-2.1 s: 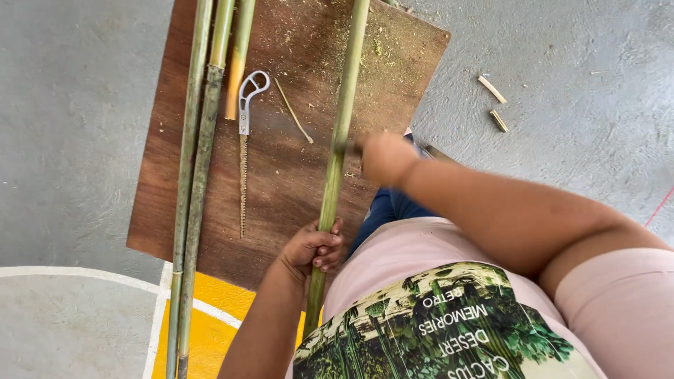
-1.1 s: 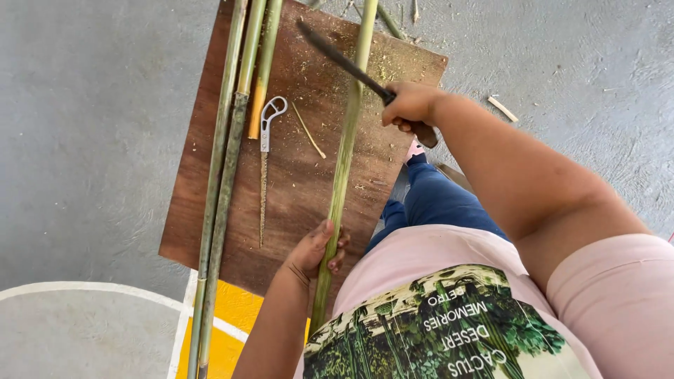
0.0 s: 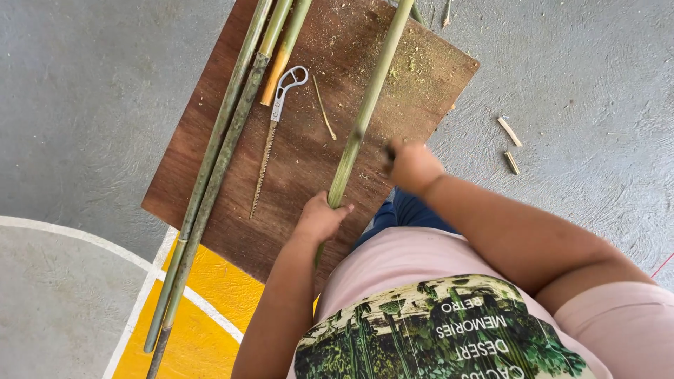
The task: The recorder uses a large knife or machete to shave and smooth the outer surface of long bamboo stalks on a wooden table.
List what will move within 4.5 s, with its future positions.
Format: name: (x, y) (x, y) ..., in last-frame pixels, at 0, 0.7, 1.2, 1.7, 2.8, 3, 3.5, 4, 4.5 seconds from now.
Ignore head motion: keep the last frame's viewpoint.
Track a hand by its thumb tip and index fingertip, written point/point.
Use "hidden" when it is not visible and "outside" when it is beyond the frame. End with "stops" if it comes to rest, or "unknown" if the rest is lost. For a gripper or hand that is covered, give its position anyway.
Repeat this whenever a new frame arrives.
dark machete: (356, 134) (345, 135) (353, 80) (365, 74) (340, 164) (374, 74) (366, 80) (338, 136) (333, 131)
left hand: (353, 207)/(337, 206) (346, 204)/(334, 195) (347, 207)/(336, 195) (347, 211)/(335, 198) (345, 211)/(337, 199) (344, 214)/(337, 200) (346, 216)/(339, 205) (335, 215)/(328, 202) (332, 211)/(322, 200)
right hand: (384, 164)/(392, 153) (380, 154)/(377, 148) (390, 123)/(389, 119) (397, 119)/(396, 110) (380, 174)/(380, 168) (408, 106)/(405, 98) (396, 121)/(396, 114) (383, 160)/(380, 153) (386, 153)/(382, 147)

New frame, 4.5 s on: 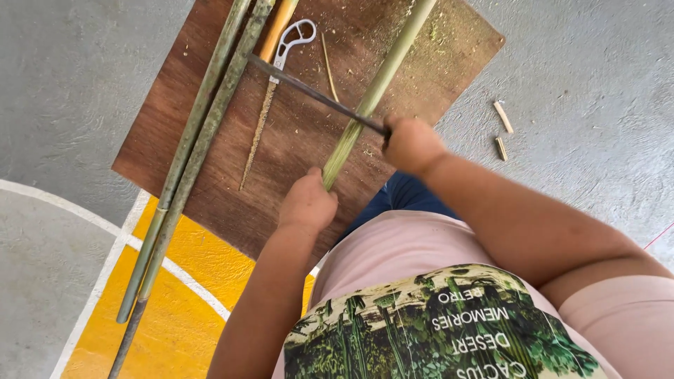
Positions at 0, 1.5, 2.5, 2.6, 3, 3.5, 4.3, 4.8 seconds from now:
dark machete: (339, 107) (387, 60) (343, 120) (364, 100) (351, 116) (377, 77) (347, 101) (383, 68)
left hand: (332, 193)/(321, 180) (318, 182)/(315, 178) (319, 185)/(314, 178) (320, 186)/(314, 179) (315, 184)/(310, 178) (326, 198)/(317, 185) (330, 202)/(321, 189) (337, 200)/(323, 188)
right hand: (393, 137)/(389, 130) (412, 95)/(408, 86) (387, 134)/(385, 123) (397, 118)/(398, 112) (396, 130)/(393, 124) (417, 106)/(410, 99) (405, 132)/(400, 128) (425, 99)/(420, 92)

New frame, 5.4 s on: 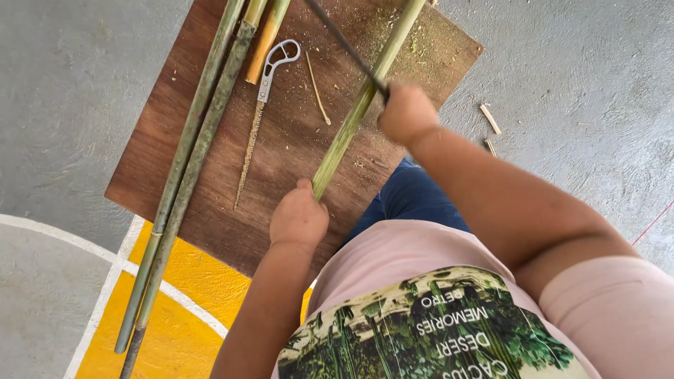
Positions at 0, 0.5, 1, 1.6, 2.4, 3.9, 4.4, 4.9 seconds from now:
dark machete: (358, 60) (346, 121) (332, 144) (363, 84) (332, 122) (384, 60) (361, 71) (383, 49)
left hand: (320, 202)/(308, 193) (321, 200)/(308, 190) (321, 201)/(311, 188) (330, 214)/(326, 203) (326, 217)/(320, 208) (336, 220)/(329, 211) stops
right hand: (390, 116)/(390, 106) (375, 146)/(378, 132) (374, 156)/(374, 146) (400, 107)/(394, 100) (383, 140)/(384, 138) (419, 90)/(414, 88) (401, 112)/(398, 101) (406, 103)/(403, 94)

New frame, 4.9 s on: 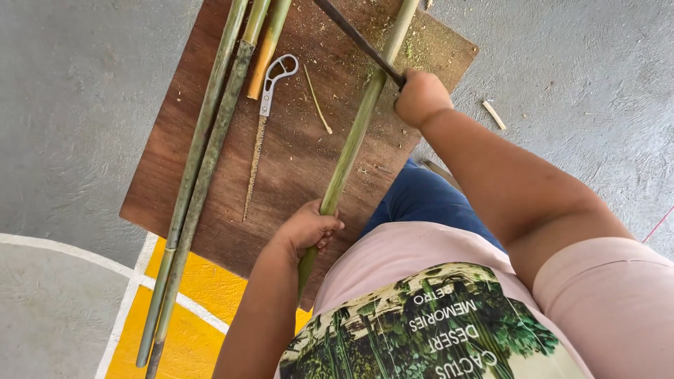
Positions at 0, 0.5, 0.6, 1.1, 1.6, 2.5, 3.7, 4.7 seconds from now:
long pale green bamboo stalk: (348, 156) (350, 156) (347, 155) (343, 158) (344, 155) (343, 161) (348, 156) (347, 130)
dark machete: (374, 55) (401, 36) (366, 91) (345, 143) (334, 111) (362, 105) (574, 29) (491, 20)
left hand: (340, 224)/(334, 214) (342, 224)/(336, 213) (340, 226)/(333, 215) (329, 220)/(326, 207) (327, 219)/(320, 205) (329, 220)/(322, 206) (317, 206)/(302, 199) (333, 167)/(322, 160)
right hand: (401, 105)/(398, 96) (418, 85)/(422, 77) (404, 116)/(402, 104) (381, 149)/(379, 143) (387, 146)/(385, 137) (395, 126)/(390, 115) (558, 98)/(568, 94) (526, 76)/(539, 64)

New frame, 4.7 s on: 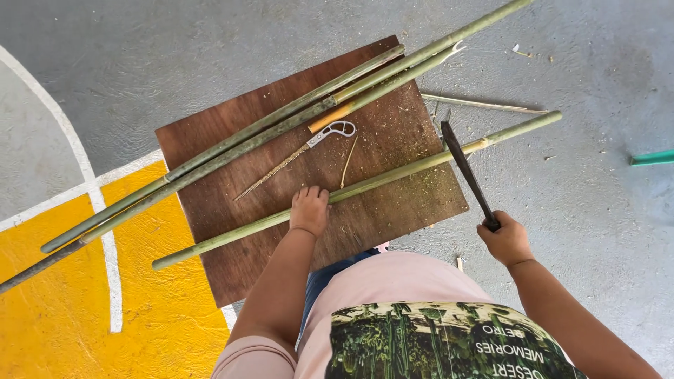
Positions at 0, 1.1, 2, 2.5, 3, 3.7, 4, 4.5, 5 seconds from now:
long pale green bamboo stalk: (358, 188) (333, 232) (328, 228) (332, 227) (331, 229) (324, 225) stops
dark machete: (474, 186) (416, 158) (437, 155) (403, 166) (377, 172) (392, 165) (425, 148) (389, 172) (372, 171)
left hand: (330, 207)/(325, 196) (356, 223)/(351, 220) (347, 216)/(346, 214) (349, 211)/(349, 209) (356, 213)/(355, 211) (354, 206)/(354, 205) stops
right hand: (479, 228)/(487, 226) (431, 189)/(434, 181) (439, 193)/(442, 187) (414, 210)/(419, 202) (403, 212)/(405, 204) (408, 209)/(412, 200) (433, 189)/(438, 183) (404, 208)/(405, 196) (400, 211)/(403, 203)

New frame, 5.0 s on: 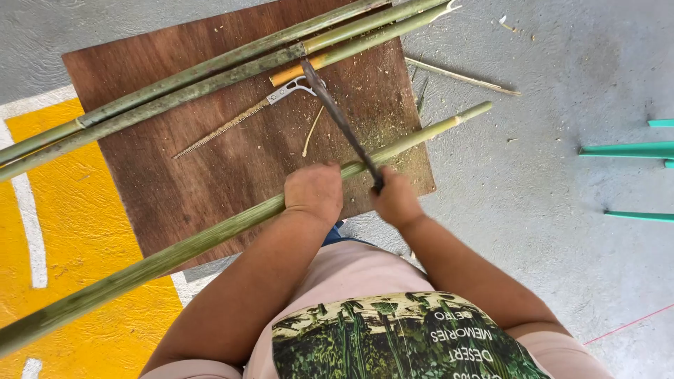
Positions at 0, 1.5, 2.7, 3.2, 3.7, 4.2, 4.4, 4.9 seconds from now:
dark machete: (351, 139) (376, 141) (409, 127) (390, 128) (347, 156) (389, 146) (389, 143) (363, 141)
left hand: (331, 181)/(329, 175) (331, 191)/(329, 186) (322, 191)/(321, 182) (323, 194)/(321, 186) (326, 194)/(321, 185) stops
right hand: (374, 188)/(378, 179) (384, 187)/(387, 181) (402, 173)/(404, 170) (389, 183)/(393, 179) (371, 192)/(373, 186) (395, 176)/(397, 173) (390, 182)/(393, 175) (376, 189)/(378, 182)

